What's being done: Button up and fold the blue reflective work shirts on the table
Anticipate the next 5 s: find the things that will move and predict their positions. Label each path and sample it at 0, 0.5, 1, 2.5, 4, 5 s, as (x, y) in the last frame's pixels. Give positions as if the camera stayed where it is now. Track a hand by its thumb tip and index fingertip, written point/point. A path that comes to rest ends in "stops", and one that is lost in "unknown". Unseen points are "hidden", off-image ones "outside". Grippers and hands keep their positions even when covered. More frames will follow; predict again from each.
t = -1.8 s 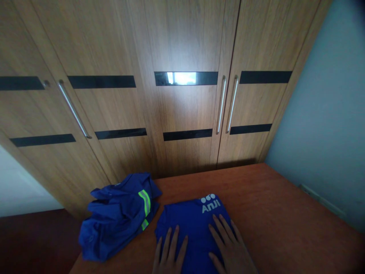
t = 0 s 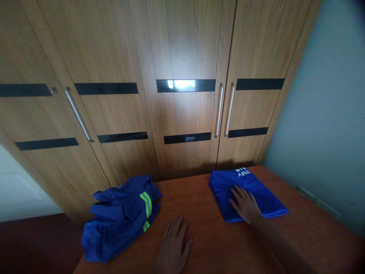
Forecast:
blue work shirt with green reflective stripes: (121, 217) (123, 215) (147, 223) (184, 225) (188, 229) (189, 234)
left hand: (188, 240)/(189, 224) (130, 203)/(122, 190) (147, 214)/(142, 205) (171, 214)/(171, 208) (151, 202)/(157, 193) (151, 212)/(151, 218)
right hand: (231, 200)/(231, 190) (231, 203)/(230, 194) (217, 216)/(216, 203) (183, 246)/(176, 233) (219, 192)/(217, 193) (221, 198)/(227, 204)

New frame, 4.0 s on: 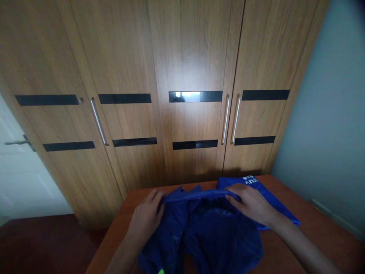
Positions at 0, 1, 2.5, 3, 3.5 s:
blue work shirt with green reflective stripes: (197, 232) (198, 238) (190, 155) (193, 221) (190, 228)
left hand: (162, 203)/(167, 195) (162, 213)/(161, 219) outside/(138, 22) (176, 184)/(176, 172) (163, 257)/(166, 233)
right hand: (228, 197)/(225, 198) (229, 203)/(235, 210) (242, 33)/(229, 30) (199, 173)/(197, 164) (206, 240)/(204, 221)

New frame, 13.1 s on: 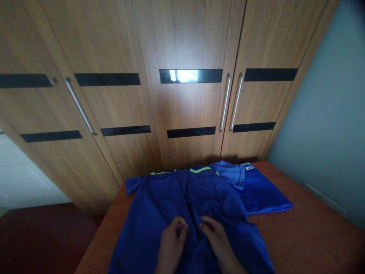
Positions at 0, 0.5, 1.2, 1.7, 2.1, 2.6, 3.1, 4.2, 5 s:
blue work shirt with green reflective stripes: (190, 219) (192, 221) (189, 222) (189, 222) (189, 223) (189, 223) (189, 222) (188, 215) (187, 213)
left hand: (187, 225)/(188, 229) (188, 228)/(192, 230) (187, 230)/(193, 234) (190, 228)/(193, 233) (189, 226)/(190, 233) (189, 231)/(190, 236) (187, 241)/(192, 243) (183, 205)/(185, 207) (185, 205)/(188, 205)
right hand: (199, 223)/(195, 222) (201, 222)/(197, 216) (198, 225)/(193, 225) (198, 232)/(189, 230) (195, 231)/(189, 231) (193, 228)/(194, 228) (196, 236)/(189, 236) (194, 205)/(192, 207) (190, 206)/(188, 202)

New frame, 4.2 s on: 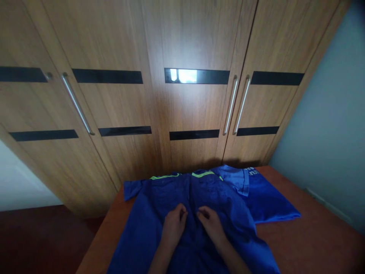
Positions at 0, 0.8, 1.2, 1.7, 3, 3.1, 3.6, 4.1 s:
left hand: (186, 212)/(188, 214) (188, 212)/(192, 211) (189, 209)/(192, 211) (187, 211)/(188, 212) (188, 211)/(189, 213) (186, 214)/(186, 208) (177, 214)/(180, 206) (182, 195)/(185, 195)
right hand: (198, 211)/(195, 213) (194, 213)/(191, 208) (192, 215)/(189, 209) (195, 217)/(189, 211) (198, 215)/(194, 212) (200, 221)/(194, 214) (194, 205)/(195, 207) (195, 199)/(191, 194)

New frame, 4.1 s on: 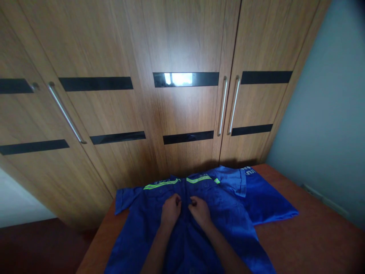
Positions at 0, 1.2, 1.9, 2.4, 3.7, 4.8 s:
right hand: (192, 205)/(188, 200) (187, 208)/(185, 201) (186, 209)/(182, 200) (190, 202)/(185, 202) (190, 210)/(183, 200) (185, 221)/(182, 199)

